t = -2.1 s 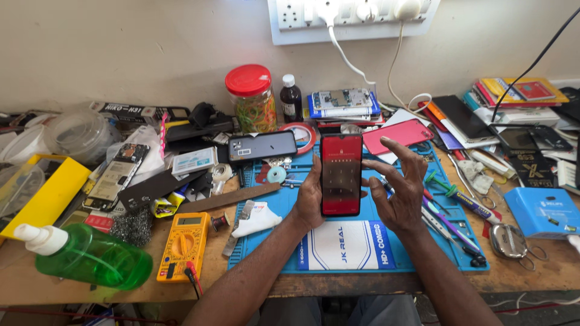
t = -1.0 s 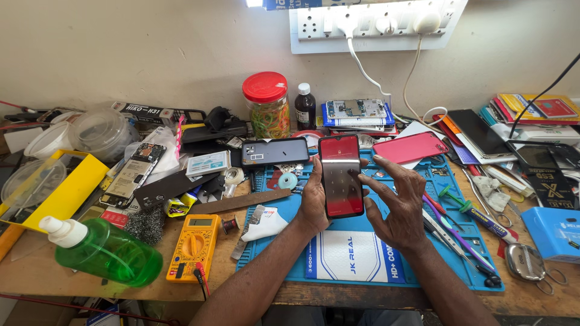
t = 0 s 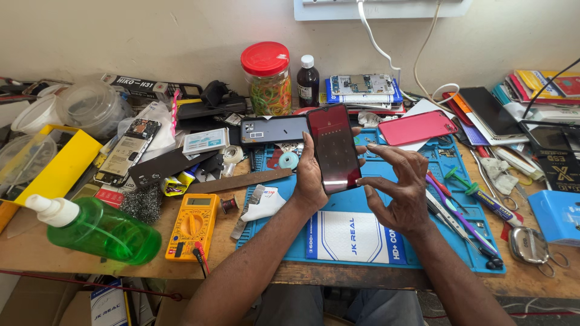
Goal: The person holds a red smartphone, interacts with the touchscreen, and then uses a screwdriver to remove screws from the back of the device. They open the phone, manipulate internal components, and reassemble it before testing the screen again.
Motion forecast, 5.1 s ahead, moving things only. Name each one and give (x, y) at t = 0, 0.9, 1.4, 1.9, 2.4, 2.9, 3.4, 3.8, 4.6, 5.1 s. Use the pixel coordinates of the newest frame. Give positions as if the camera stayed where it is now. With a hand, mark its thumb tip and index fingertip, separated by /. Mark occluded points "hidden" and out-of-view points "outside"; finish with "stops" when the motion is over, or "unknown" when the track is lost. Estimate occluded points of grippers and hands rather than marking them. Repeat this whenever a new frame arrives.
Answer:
red smartphone: (334, 149) (336, 149) (341, 152) (341, 155) (357, 170) (358, 169) (354, 175) (362, 179) (345, 176) (344, 180)
left hand: (303, 132)/(352, 128) (304, 131)/(351, 125) (311, 133)/(354, 128) (329, 129)/(332, 123) (333, 134)/(353, 137) (334, 135)/(351, 136) (335, 133)/(349, 141) (347, 142)/(361, 145) (327, 138)/(339, 139) (346, 159)/(346, 152)
right hand: (365, 188)/(358, 185) (353, 184)/(364, 145) (353, 184)/(366, 144) (353, 184)/(360, 155) (368, 171)/(369, 154) (369, 169)/(369, 153) (365, 170)/(363, 159) (367, 165)/(371, 159) (351, 191)/(352, 171) (352, 193)/(355, 177)

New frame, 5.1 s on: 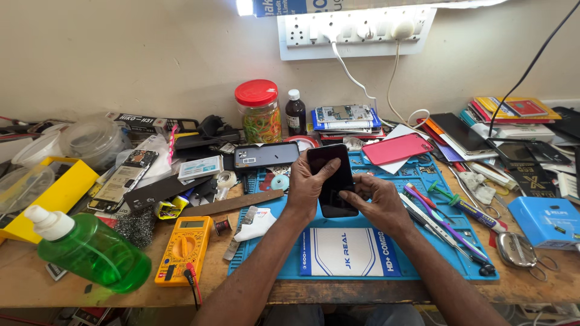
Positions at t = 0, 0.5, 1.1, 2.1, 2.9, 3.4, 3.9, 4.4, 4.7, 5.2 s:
red smartphone: (333, 180) (357, 207) (345, 255) (359, 234) (343, 250) stops
black and silver precision screwdriver: (421, 221) hidden hidden hidden (408, 212) (418, 164) (373, 167) (324, 176) (315, 180) (322, 180)
left hand: (333, 159)/(333, 154) (229, 144)/(248, 130) (238, 136)/(247, 131) (289, 239)/(292, 222) (290, 207)/(292, 195) (279, 195)/(281, 185) (278, 194)/(279, 183) (276, 189)/(276, 179) (277, 190)/(277, 179) (289, 210)/(290, 198)
right hand: (343, 196)/(344, 182) (370, 193)/(363, 202) (346, 219)/(347, 214) (371, 249)/(365, 234) (427, 227)/(428, 218) (406, 190)/(414, 173) (356, 180)/(391, 137) (311, 188)/(326, 148) (303, 193)/(315, 155) (307, 190)/(324, 153)

